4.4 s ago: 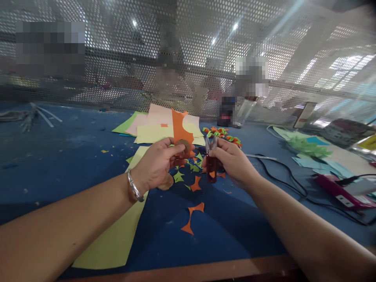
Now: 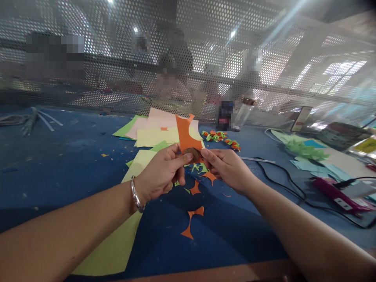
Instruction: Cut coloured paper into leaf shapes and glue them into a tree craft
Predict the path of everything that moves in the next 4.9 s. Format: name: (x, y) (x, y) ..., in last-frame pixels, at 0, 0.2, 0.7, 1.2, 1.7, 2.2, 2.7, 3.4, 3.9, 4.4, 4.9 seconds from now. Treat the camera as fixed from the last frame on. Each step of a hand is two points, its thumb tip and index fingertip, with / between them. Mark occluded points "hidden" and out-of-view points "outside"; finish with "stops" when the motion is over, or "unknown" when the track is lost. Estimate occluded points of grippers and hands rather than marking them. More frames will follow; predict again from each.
orange paper sheet with curved cutouts: (187, 136) (188, 136) (199, 134) (195, 134) (203, 136) (205, 139) (207, 141) (207, 143) (209, 145) (207, 148) (201, 151)

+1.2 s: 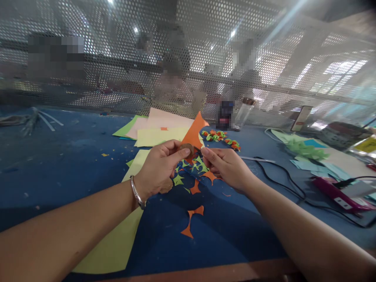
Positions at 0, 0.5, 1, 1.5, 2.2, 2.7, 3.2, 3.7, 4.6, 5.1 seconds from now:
orange paper sheet with curved cutouts: (195, 133) (202, 136) (204, 139) (207, 140) (207, 142) (209, 144) (207, 147) (201, 150) hidden hidden
small brown cardboard disc: (187, 151) (190, 154) (189, 154) (191, 154) (191, 153) (190, 154) (190, 153) (189, 154) (187, 155) (190, 163)
left hand: (191, 150)/(189, 153) (195, 155)/(195, 155) (195, 153)/(193, 156) (195, 154)/(194, 156) (196, 154)/(196, 156) (198, 155)/(198, 157) (196, 155)/(197, 157) (196, 156)/(196, 160) (194, 158)/(194, 162) (200, 168)/(196, 174)
right hand: (203, 148)/(210, 167) (202, 149)/(210, 167) (202, 150)/(210, 168) (202, 151)/(211, 169) (202, 150)/(211, 169) (202, 150)/(213, 169) (202, 150)/(213, 169) (202, 151)/(213, 169) (201, 154)/(213, 170) (195, 164)/(200, 166)

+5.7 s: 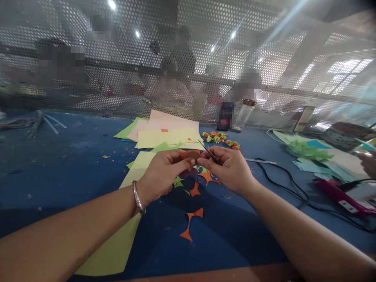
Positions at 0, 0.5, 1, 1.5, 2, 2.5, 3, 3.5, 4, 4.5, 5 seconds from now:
dark thread snips: (211, 154) (197, 153) (197, 150) (197, 150) (197, 150) (198, 150) (197, 150) (198, 152) (198, 153) hidden hidden
small brown cardboard disc: (191, 159) (185, 150) (185, 148) (185, 148) (190, 153) (191, 154) (190, 155) (189, 156) (190, 157) stops
left hand: (198, 161)/(197, 162) (191, 151)/(191, 152) (190, 149)/(191, 149) (191, 148)/(190, 150) (198, 155)/(198, 154) (197, 155)/(200, 155) (192, 157)/(192, 161) (192, 159)/(193, 161) (194, 158)/(197, 160) (194, 162)/(195, 167) (192, 164)/(194, 170)
right hand: (198, 160)/(204, 164) (200, 153)/(201, 169) (201, 151)/(203, 170) (201, 151)/(205, 171) (201, 151)/(206, 170) (201, 151)/(209, 171) (200, 153)/(211, 171) (200, 154)/(211, 172) (201, 155)/(217, 171) (200, 158)/(220, 171) (199, 158)/(218, 173)

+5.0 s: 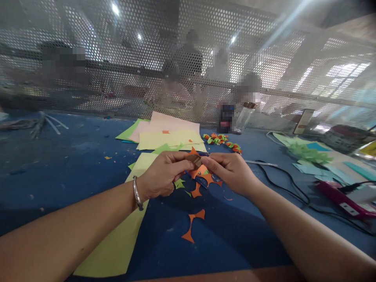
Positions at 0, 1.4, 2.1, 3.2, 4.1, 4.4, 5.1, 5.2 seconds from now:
small brown cardboard disc: (194, 161) (192, 163) (191, 165) (190, 166) (191, 167) (192, 169) (195, 167) (194, 171)
left hand: (194, 165)/(196, 171) (193, 167)/(198, 170) (189, 171)/(197, 170) (191, 171)/(197, 174) (190, 173)/(196, 177) (192, 175)/(200, 177) (197, 172)/(202, 176) (198, 175)/(199, 181)
right hand: (202, 160)/(220, 174) (201, 162)/(220, 175) (200, 164)/(218, 177) (199, 165)/(217, 178) (198, 166)/(216, 178) (200, 162)/(215, 175) (198, 162)/(207, 171) (196, 167)/(205, 173)

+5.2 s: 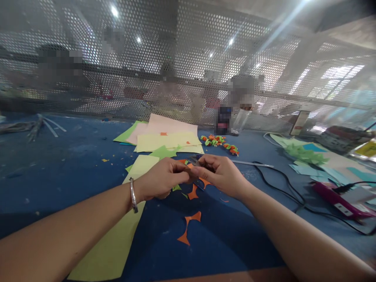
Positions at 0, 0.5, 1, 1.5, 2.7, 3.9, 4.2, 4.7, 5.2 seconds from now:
dark thread snips: (197, 163) (201, 160) (194, 156) (195, 158) (203, 166) (202, 169) (205, 171) (199, 169) (199, 169)
orange paper sheet with curved cutouts: (204, 183) (204, 183) (204, 183) (204, 183) hidden hidden hidden hidden (193, 152)
small brown cardboard disc: (189, 173) (189, 169) (189, 162) (189, 163) hidden hidden (188, 187) stops
left hand: (194, 178)/(194, 184) (194, 165)/(193, 168) (194, 161)/(193, 163) (198, 166)/(198, 166) (182, 194)/(180, 186) (195, 171)/(196, 171) (170, 140)/(174, 142) (188, 164)/(191, 163) (182, 168)/(184, 168)
right hand: (191, 170)/(201, 175) (193, 167)/(198, 173) (195, 162)/(201, 173) (195, 164)/(207, 175) (200, 174)/(213, 180) (205, 182)/(216, 184) (206, 184)/(219, 187) (202, 165)/(198, 172) (193, 177)/(193, 176)

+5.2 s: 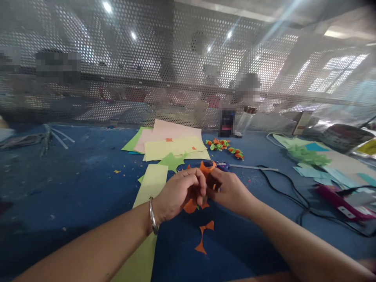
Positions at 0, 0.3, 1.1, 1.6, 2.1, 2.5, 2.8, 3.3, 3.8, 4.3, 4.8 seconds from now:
orange paper sheet with curved cutouts: (207, 168) (207, 169) (230, 145) (212, 153) (212, 153) (210, 154) (209, 154) (207, 155) (205, 154) (212, 142) (216, 143)
green paper sheet with curved cutouts: (172, 161) (172, 161) (173, 159) (174, 160) (171, 151) (165, 146) (163, 140) (168, 142) (161, 138) (156, 144) (157, 145)
left hand: (199, 185)/(203, 187) (198, 186)/(197, 190) (170, 165)/(169, 153) (173, 169)/(170, 156) (179, 164)/(180, 164) (176, 143)/(179, 140) (174, 144)/(174, 144) (172, 147)/(166, 155) (171, 147)/(159, 160) (174, 150)/(166, 157) (172, 150)/(167, 153)
right hand: (208, 190)/(208, 189) (205, 185)/(206, 189) (226, 147)/(230, 140) (180, 162)/(181, 155) (181, 148)/(178, 148) (185, 142)/(184, 140) (188, 157)/(186, 155) (213, 152)/(210, 149) (208, 154)/(208, 150) (220, 145)/(221, 145) (219, 153)/(219, 153)

